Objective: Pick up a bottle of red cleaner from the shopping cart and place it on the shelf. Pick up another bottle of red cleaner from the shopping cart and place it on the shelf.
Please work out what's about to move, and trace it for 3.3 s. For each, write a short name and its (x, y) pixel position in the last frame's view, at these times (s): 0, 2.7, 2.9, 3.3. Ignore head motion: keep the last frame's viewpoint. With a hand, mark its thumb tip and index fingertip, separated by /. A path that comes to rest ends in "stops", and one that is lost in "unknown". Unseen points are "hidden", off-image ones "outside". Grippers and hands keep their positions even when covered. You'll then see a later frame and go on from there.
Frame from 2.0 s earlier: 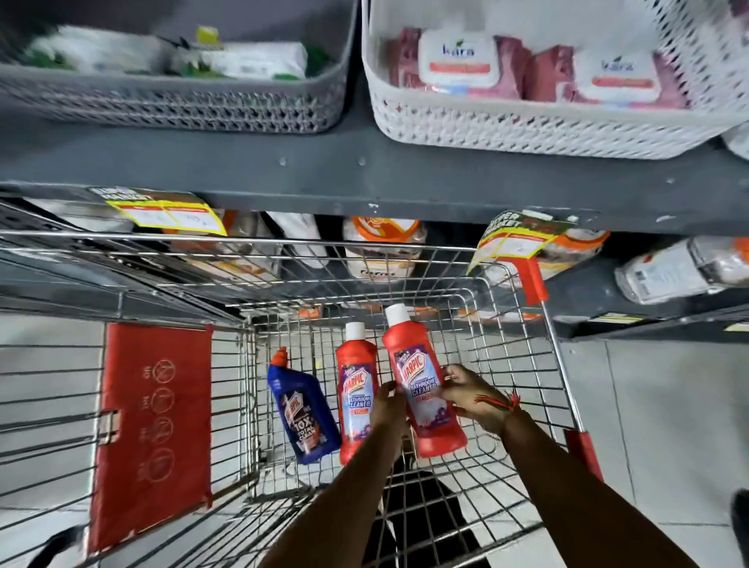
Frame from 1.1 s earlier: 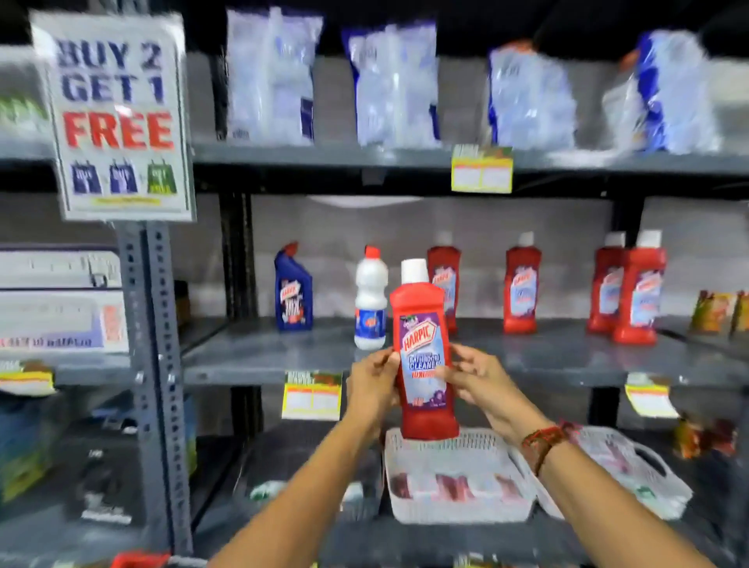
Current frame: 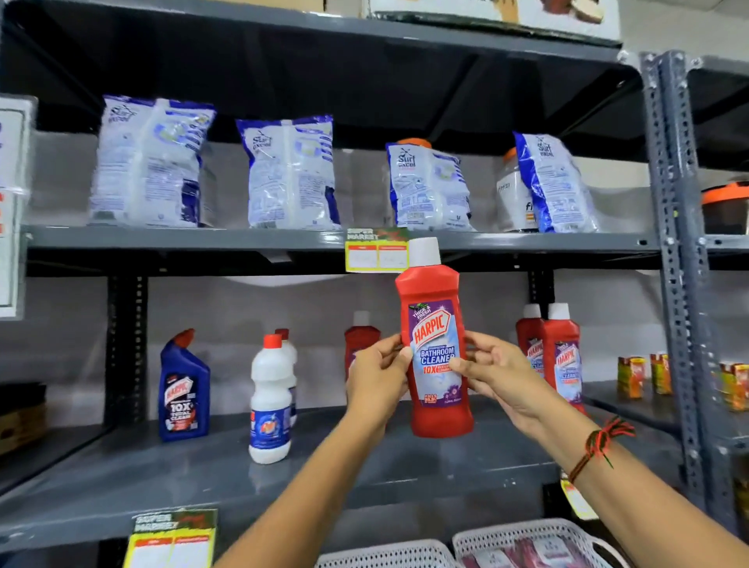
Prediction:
left hand: (409, 352)/(415, 342) outside outside outside

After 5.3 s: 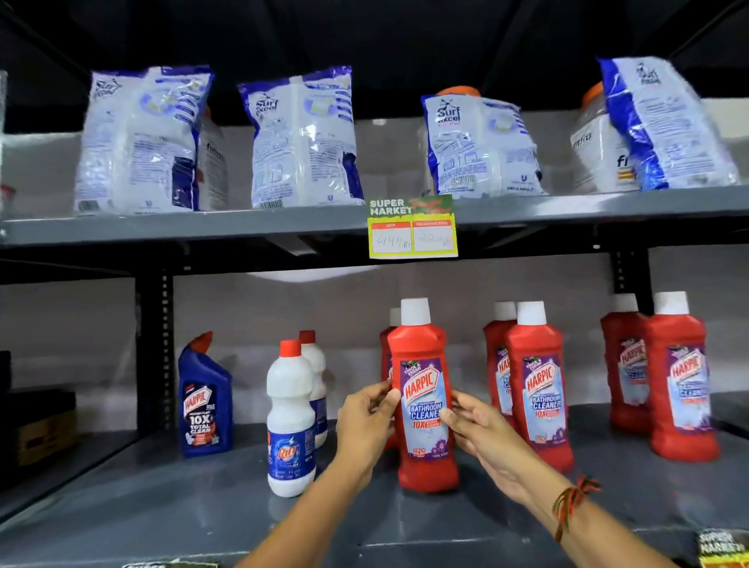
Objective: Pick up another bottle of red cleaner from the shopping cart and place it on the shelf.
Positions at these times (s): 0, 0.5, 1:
red Harpic bathroom cleaner bottle: (421, 397) (410, 390) (409, 388)
left hand: (399, 392)/(407, 385) (387, 385)/(396, 378) (370, 389)/(365, 373)
right hand: (438, 413)/(431, 390) (423, 405)/(416, 386) (439, 388)/(451, 363)

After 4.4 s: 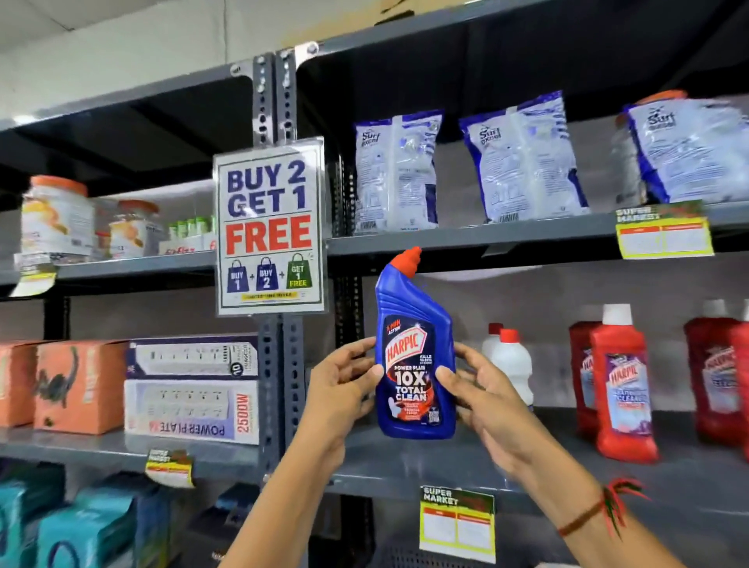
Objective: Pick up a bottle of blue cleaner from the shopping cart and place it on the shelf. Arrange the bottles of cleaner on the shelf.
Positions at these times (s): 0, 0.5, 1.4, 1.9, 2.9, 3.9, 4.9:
red Harpic bathroom cleaner bottle: (743, 375) (743, 375) (743, 375) (743, 375) (743, 375) outside outside
blue Harpic toilet cleaner bottle: (413, 349) (412, 392) (405, 392) (405, 385) (407, 393) stops
white Rin bottle with red cap: (513, 375) (513, 375) (513, 375) (511, 393) stops
left hand: (382, 369)/(382, 344) (388, 407)/(391, 379) (435, 427)/(370, 389) (434, 422)/(382, 399) (628, 410)/(564, 364) (682, 444)/(617, 423) outside
right hand: (438, 369)/(438, 344) (425, 408)/(427, 386) (482, 405)/(532, 377) (489, 445)/(515, 416) (717, 417)/outside (746, 442)/outside outside

